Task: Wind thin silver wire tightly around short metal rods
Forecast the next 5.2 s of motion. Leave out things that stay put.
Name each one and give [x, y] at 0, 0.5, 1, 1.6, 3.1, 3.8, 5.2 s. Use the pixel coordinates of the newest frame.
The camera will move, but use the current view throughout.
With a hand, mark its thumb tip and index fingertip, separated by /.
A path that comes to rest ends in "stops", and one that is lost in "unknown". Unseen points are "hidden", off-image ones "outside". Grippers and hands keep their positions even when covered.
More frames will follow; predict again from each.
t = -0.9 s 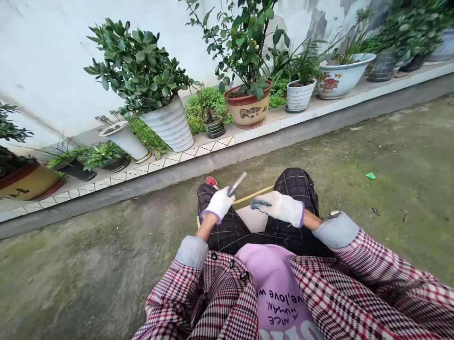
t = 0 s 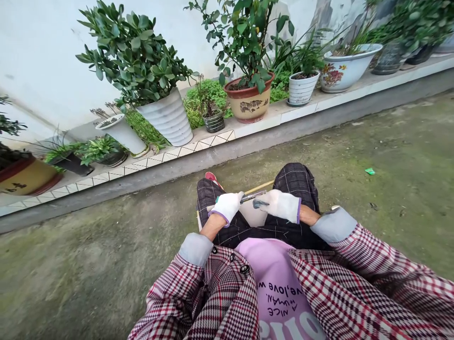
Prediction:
short metal rod wrapped with silver wire: [240, 200] [244, 198] [255, 212] [196, 179] [257, 215] [255, 215] [239, 202]
left hand: [238, 201]/[240, 199] [249, 201]/[249, 202] [251, 215]/[251, 212] [204, 172]/[204, 173] [258, 219]/[257, 218] [254, 216]/[255, 213] [247, 207]/[246, 207]
right hand: [257, 208]/[257, 210] [257, 197]/[254, 202] [264, 197]/[263, 201] [259, 193]/[259, 197] [265, 193]/[266, 196] [265, 190]/[265, 194] [255, 197]/[255, 202]

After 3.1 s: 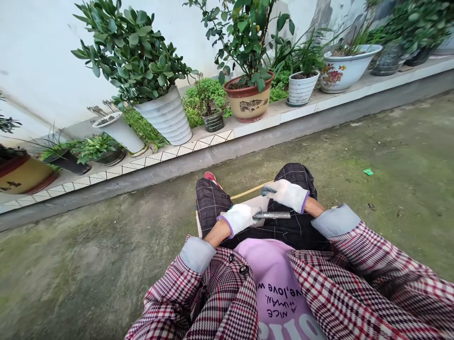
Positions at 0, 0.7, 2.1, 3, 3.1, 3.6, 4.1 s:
short metal rod wrapped with silver wire: [257, 215] [255, 216] [238, 202] [242, 201] [238, 199] [249, 209] [237, 206]
left hand: [257, 220]/[257, 219] [253, 217]/[254, 214] [247, 208]/[246, 207] [243, 205]/[244, 203] [240, 203]/[241, 202] [246, 211]/[246, 208] [235, 206]/[239, 204]
right hand: [265, 194]/[266, 197] [265, 190]/[264, 194] [255, 198]/[255, 203] [256, 205]/[253, 209] [254, 209]/[252, 214] [259, 198]/[257, 202] [253, 216]/[253, 220]

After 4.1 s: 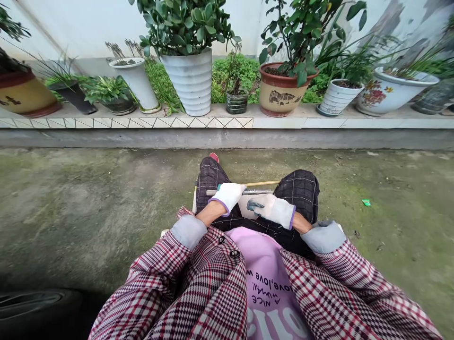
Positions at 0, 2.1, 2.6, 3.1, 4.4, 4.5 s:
short metal rod wrapped with silver wire: [240, 193] [235, 191] [247, 189] [245, 201] [253, 200] [250, 193]
left hand: [239, 192]/[241, 192] [236, 191]/[238, 191] [248, 193]/[249, 193] [245, 201]/[245, 202] [248, 202]/[250, 201] [247, 196]/[248, 195]
right hand: [254, 207]/[252, 211] [256, 201]/[255, 203] [265, 191]/[262, 194] [260, 195]/[259, 199] [265, 189]/[263, 193] [263, 192]/[260, 195]

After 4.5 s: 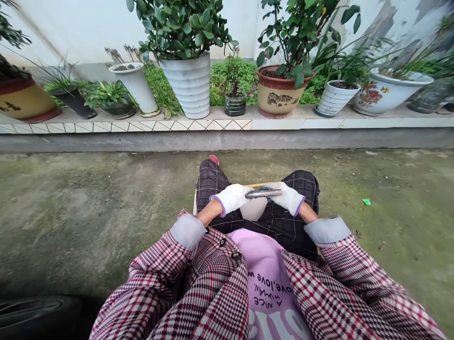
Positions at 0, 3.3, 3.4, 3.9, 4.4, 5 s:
short metal rod wrapped with silver wire: [250, 195] [153, 139] [119, 122] [207, 156] [251, 188] [244, 189]
left hand: [247, 197]/[248, 197] [146, 127]/[157, 130] [102, 111]/[132, 118] [211, 149]/[213, 146] [262, 181]/[258, 186] [255, 196]/[254, 190]
right hand: [263, 193]/[260, 196] [295, 160]/[295, 162] [292, 154]/[294, 154] [296, 143]/[293, 139] [258, 184]/[256, 187] [261, 194]/[257, 193]

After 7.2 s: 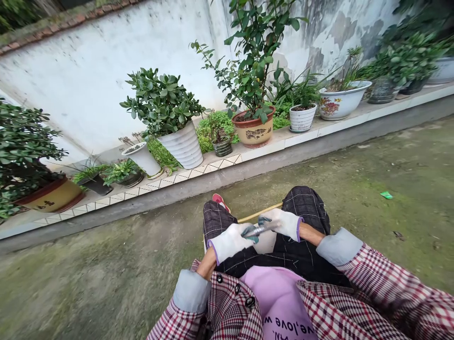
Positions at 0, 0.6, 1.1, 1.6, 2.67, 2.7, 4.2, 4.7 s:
short metal rod wrapped with silver wire: [250, 233] [257, 241] [241, 225] [251, 239] [246, 239] [244, 240] [245, 239] [239, 221]
left hand: [253, 239]/[254, 238] [258, 247]/[258, 243] [243, 228]/[243, 225] [252, 243]/[254, 237] [249, 242]/[249, 241] [248, 243]/[249, 242] [254, 237]/[252, 231] [246, 226]/[247, 222]
right hand: [264, 223]/[262, 228] [263, 217]/[262, 219] [255, 238]/[255, 243] [263, 222]/[263, 227] [263, 227]/[263, 229] [264, 228]/[263, 230] [261, 235]/[262, 236] [262, 227]/[261, 230]

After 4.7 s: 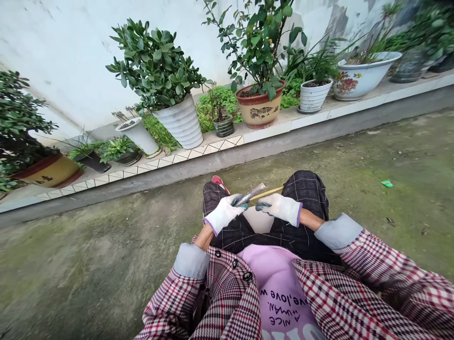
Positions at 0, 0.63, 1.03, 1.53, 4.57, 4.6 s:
short metal rod wrapped with silver wire: [239, 202] [250, 219] [252, 210] [253, 209] [251, 217] [249, 214]
left hand: [246, 207]/[247, 204] [254, 225]/[259, 220] [256, 217]/[258, 214] [257, 210]/[260, 211] [251, 217]/[252, 217] [251, 217]/[252, 217]

